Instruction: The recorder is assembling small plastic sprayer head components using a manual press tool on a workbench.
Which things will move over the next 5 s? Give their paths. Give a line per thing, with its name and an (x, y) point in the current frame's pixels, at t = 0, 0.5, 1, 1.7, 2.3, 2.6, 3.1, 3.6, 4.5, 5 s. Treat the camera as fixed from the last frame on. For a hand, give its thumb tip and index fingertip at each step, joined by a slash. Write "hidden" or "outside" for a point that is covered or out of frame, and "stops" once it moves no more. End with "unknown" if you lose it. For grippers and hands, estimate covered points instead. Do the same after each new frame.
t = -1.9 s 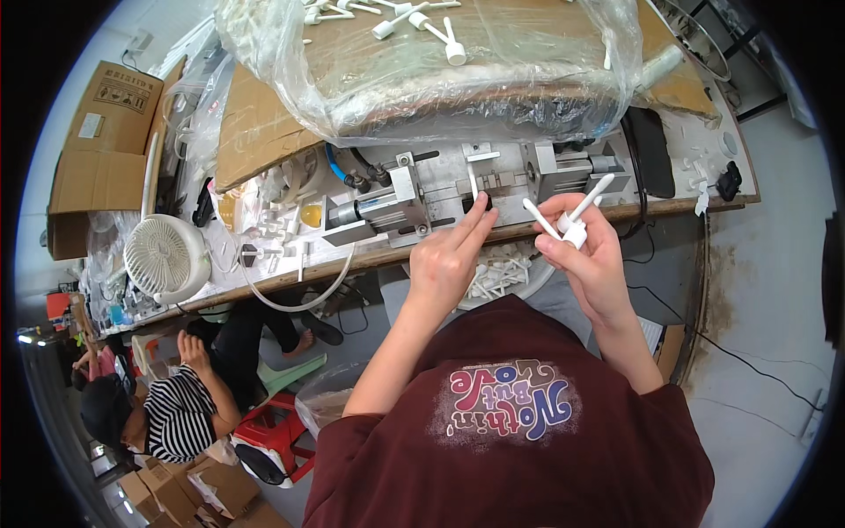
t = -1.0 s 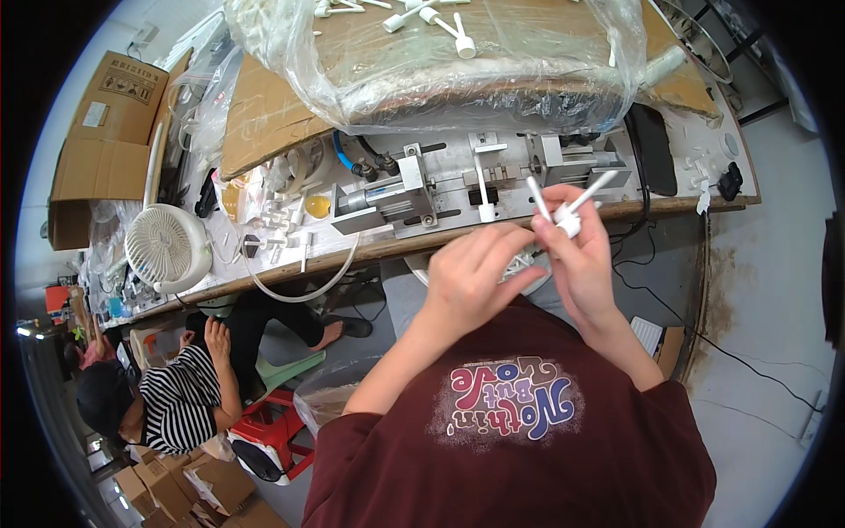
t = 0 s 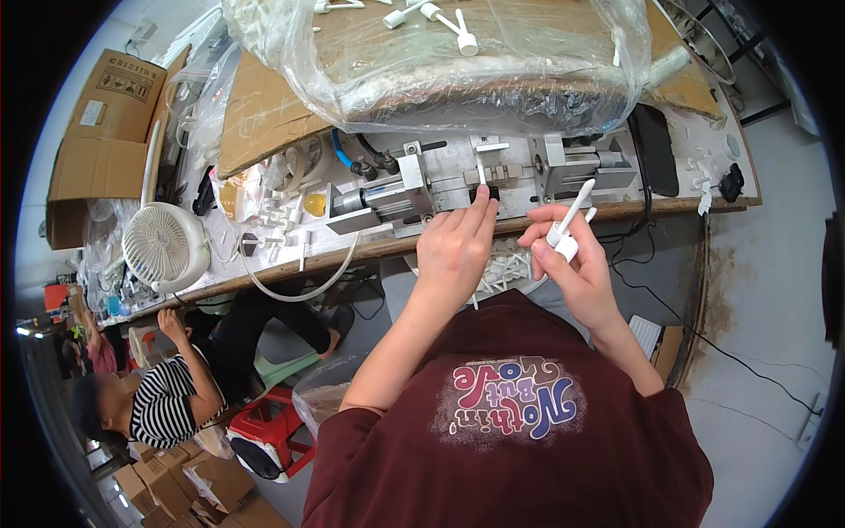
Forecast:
white plastic sprayer nozzle: (572, 214) (573, 208) (536, 241) (481, 181) (480, 177) (482, 193) hidden hidden hidden hidden
white plastic sprayer nozzle: (572, 240) (576, 238) (539, 261) (586, 235) (590, 237) (537, 247) (497, 226) (487, 228) (479, 171) (475, 178)
white plastic sprayer nozzle: hidden hidden hidden hidden hidden hidden hidden hidden (470, 11) (495, 100)
white plastic sprayer nozzle: hidden hidden hidden hidden hidden hidden hidden (451, 35) (488, 29) (569, 173)
left hand: (487, 224)/(490, 204) (493, 230)/(492, 205) (523, 282)/(537, 248) (492, 234)/(492, 217) (504, 238)/(498, 209) (525, 258)/(530, 228) (507, 263)/(506, 235) (498, 260)/(498, 238) (489, 224)/(492, 201) (506, 224)/(507, 201)
right hand: (534, 247)/(531, 216) (538, 239)/(537, 208) (516, 266)/(500, 242) (547, 230)/(542, 209) (552, 238)/(554, 180) (511, 248)/(497, 197) (406, 35)/outside (447, 47)/(441, 33) (499, 31)/(482, 18) (532, 157)/(517, 126)

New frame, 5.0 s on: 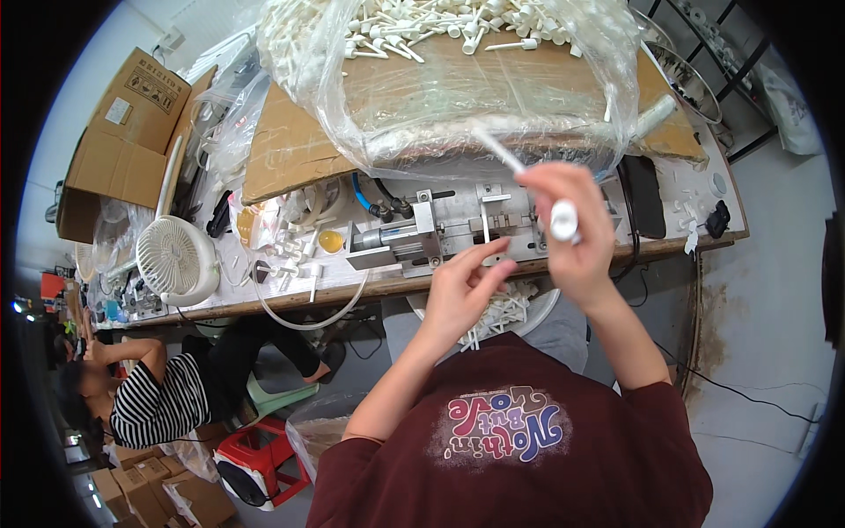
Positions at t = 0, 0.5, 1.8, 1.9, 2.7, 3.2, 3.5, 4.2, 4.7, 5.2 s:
white plastic sprayer nozzle: (503, 154) (467, 249) (486, 232) (486, 232) hidden hidden hidden hidden hidden hidden
white plastic sprayer nozzle: hidden (528, 223) (526, 244) (526, 245) (487, 222) (486, 217) (487, 236) hidden hidden hidden
white plastic sprayer nozzle: (564, 220) (519, 287) (580, 253) (580, 254) (569, 260) (571, 285) (538, 293) (485, 223) (486, 218) hidden
white plastic sprayer nozzle: hidden hidden (535, 285) (539, 286) (529, 277) (548, 254) (573, 243) (575, 231) (572, 263) (533, 285)
left hand: (508, 266)/(508, 247) (492, 263)/(512, 247) (504, 275)/(505, 252) (512, 282)/(513, 257) (489, 271)/(494, 249) (491, 266)/(494, 247) (524, 307)/(523, 274) (495, 272)/(493, 255) (505, 278)/(503, 251) (530, 307)/(534, 284)
right hand: (533, 207)/(522, 179) (501, 270)/(497, 241) (558, 250)/(541, 245) (554, 252)/(539, 248) (552, 265)/(534, 255) (555, 282)/(541, 266) (553, 280)/(541, 243) (558, 264)/(548, 237) (564, 267)/(575, 221) (546, 295)/(539, 231)

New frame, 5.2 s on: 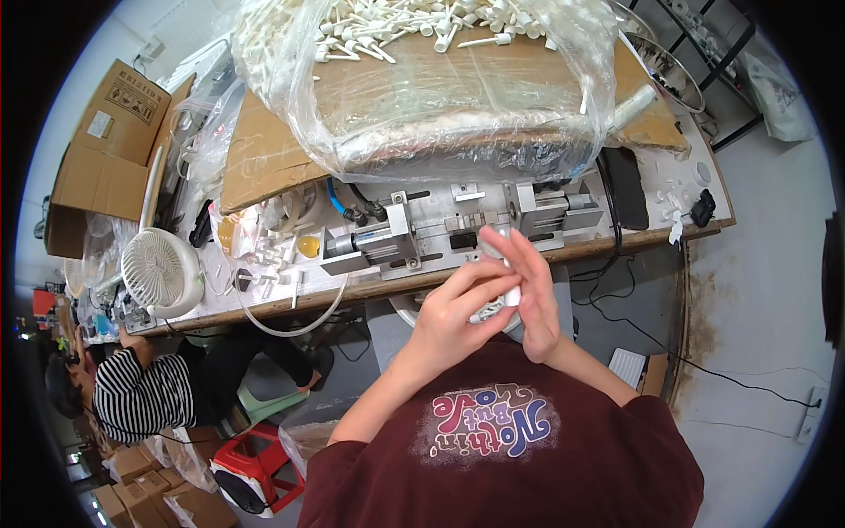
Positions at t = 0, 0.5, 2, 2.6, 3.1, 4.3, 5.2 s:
white plastic sprayer nozzle: (510, 284) (462, 217) hidden hidden hidden hidden hidden
round white plastic basket: (481, 312) (481, 312) (466, 310) (466, 300) (481, 302) stops
left hand: (509, 306)/(511, 283) (468, 267)/(469, 249) (411, 319)/(388, 311) (478, 348)/(474, 337) (474, 331)/(475, 321) (394, 319)/(400, 302) (461, 324)/(466, 307)
right hand: (522, 294)/(513, 229) (516, 282)/(521, 246) (479, 339)/(477, 328) (495, 348)/(477, 340) (482, 342)/(473, 329) (364, 55)/(386, 8) (474, 57)/(450, 31)

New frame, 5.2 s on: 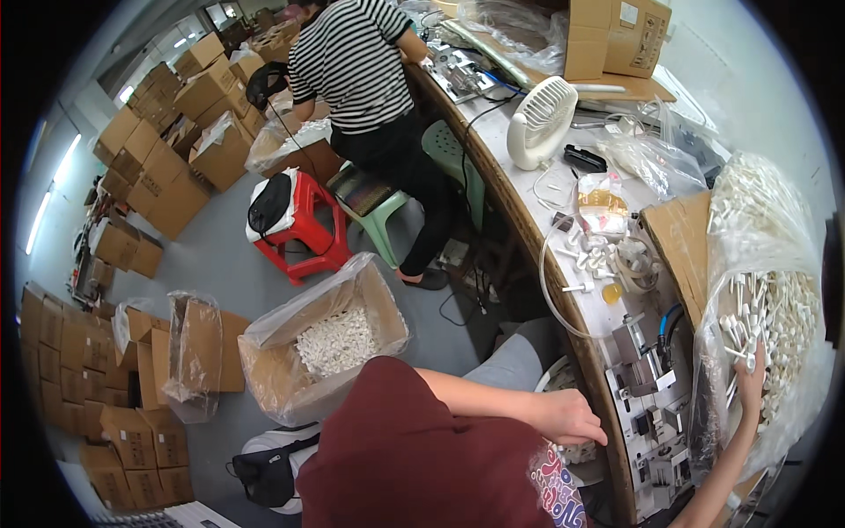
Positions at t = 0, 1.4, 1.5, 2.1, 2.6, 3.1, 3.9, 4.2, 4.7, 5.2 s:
white plastic sprayer nozzle: hidden (764, 395) (761, 413) (677, 421) (645, 426) (652, 413) hidden hidden hidden hidden
white plastic sprayer nozzle: hidden (758, 421) (758, 433) (664, 452) (662, 476) (665, 487) (641, 429) (647, 414) (650, 415) (584, 450)
left hand: (584, 442)/(603, 443) (610, 437)/(634, 449) (615, 439)/(638, 450) (641, 445)/(671, 439) (618, 438)/(643, 435) (616, 430)/(633, 427) (587, 446)/(602, 444) (605, 443)/(624, 435) (755, 304)/(762, 298) (742, 282)/(742, 278)
right hand: (742, 367)/(756, 339) (752, 416)/(763, 413) (754, 422)/(762, 420) (660, 452)/(660, 439) (658, 475)/(667, 462) (653, 480)/(671, 470) (619, 447)/(633, 440) (618, 439)/(631, 429) (616, 438)/(630, 430) (574, 454)/(588, 448)

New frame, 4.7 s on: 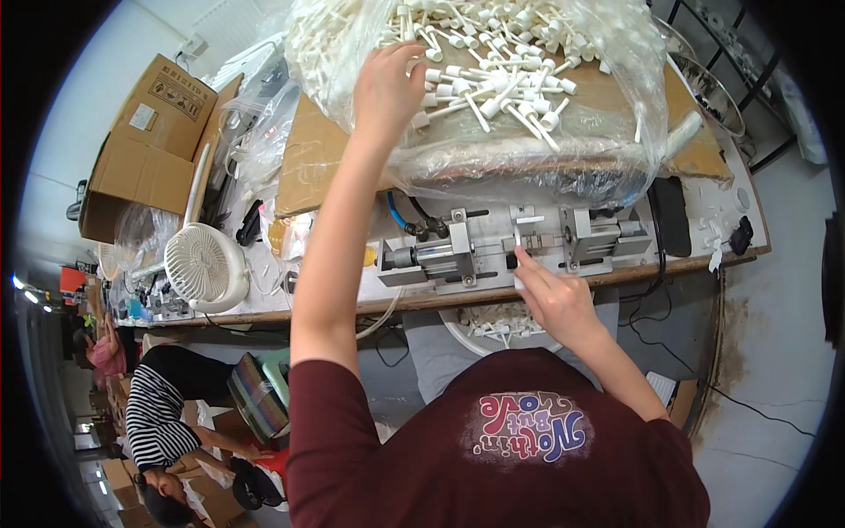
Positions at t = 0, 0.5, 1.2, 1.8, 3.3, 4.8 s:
white plastic sprayer nozzle: (518, 243) (522, 339) (713, 245) (582, 299) (523, 273) (516, 238)
left hand: (424, 62)/(423, 48) (418, 60)/(415, 58) (519, 243)/(532, 230) (544, 270)/(552, 273) (493, 251)/(489, 231) (447, 103)/(442, 91)
right hand: (528, 293)/(524, 277) (520, 354)/(522, 334) (704, 244)/(715, 242) (586, 305)/(579, 292) (524, 315)/(527, 292) (526, 283)/(527, 278)

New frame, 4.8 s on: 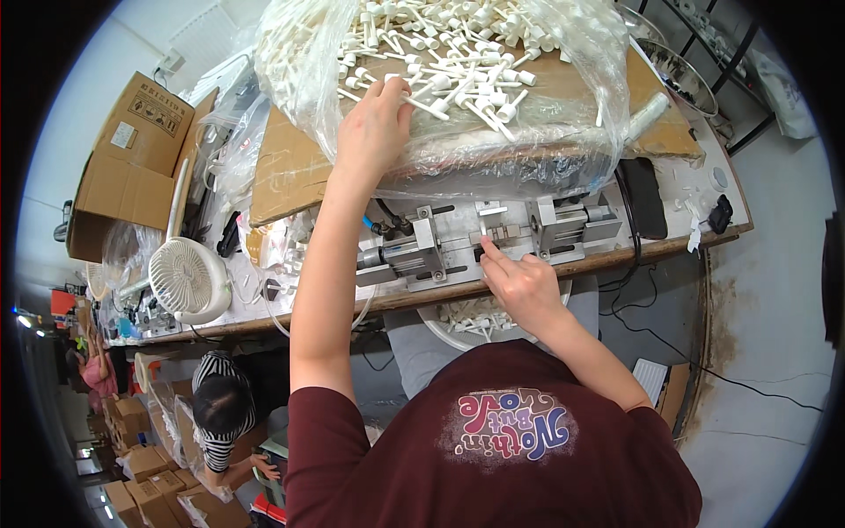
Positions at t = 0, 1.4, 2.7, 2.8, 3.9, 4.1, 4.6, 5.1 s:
white plastic sprayer nozzle: hidden (499, 221) (482, 249) (482, 249) hidden hidden hidden hidden
white plastic sprayer nozzle: hidden (501, 181) (462, 263) (468, 267) (483, 248) hidden hidden hidden
white plastic sprayer nozzle: hidden (450, 221) (453, 277) (455, 278) (461, 256) (469, 264) (484, 230) (483, 241)
bunch of white sprayer nozzles: hidden hidden hidden hidden (506, 112) (506, 112) (487, 90) (508, 268)
left hand: (407, 104)/(401, 94) (478, 198)/(486, 201) (458, 266)/(471, 272) (466, 269)/(478, 274) (469, 293)/(459, 239) (483, 294)/(476, 266) (491, 280)/(493, 261) (507, 294)/(497, 253)
right hand: (497, 275)/(497, 269) (492, 277)/(497, 240) (485, 307)/(479, 281) (484, 311)/(478, 287) (498, 231)/(495, 212) (493, 125)/(502, 102) (498, 116)/(498, 94) (524, 265)/(510, 241)

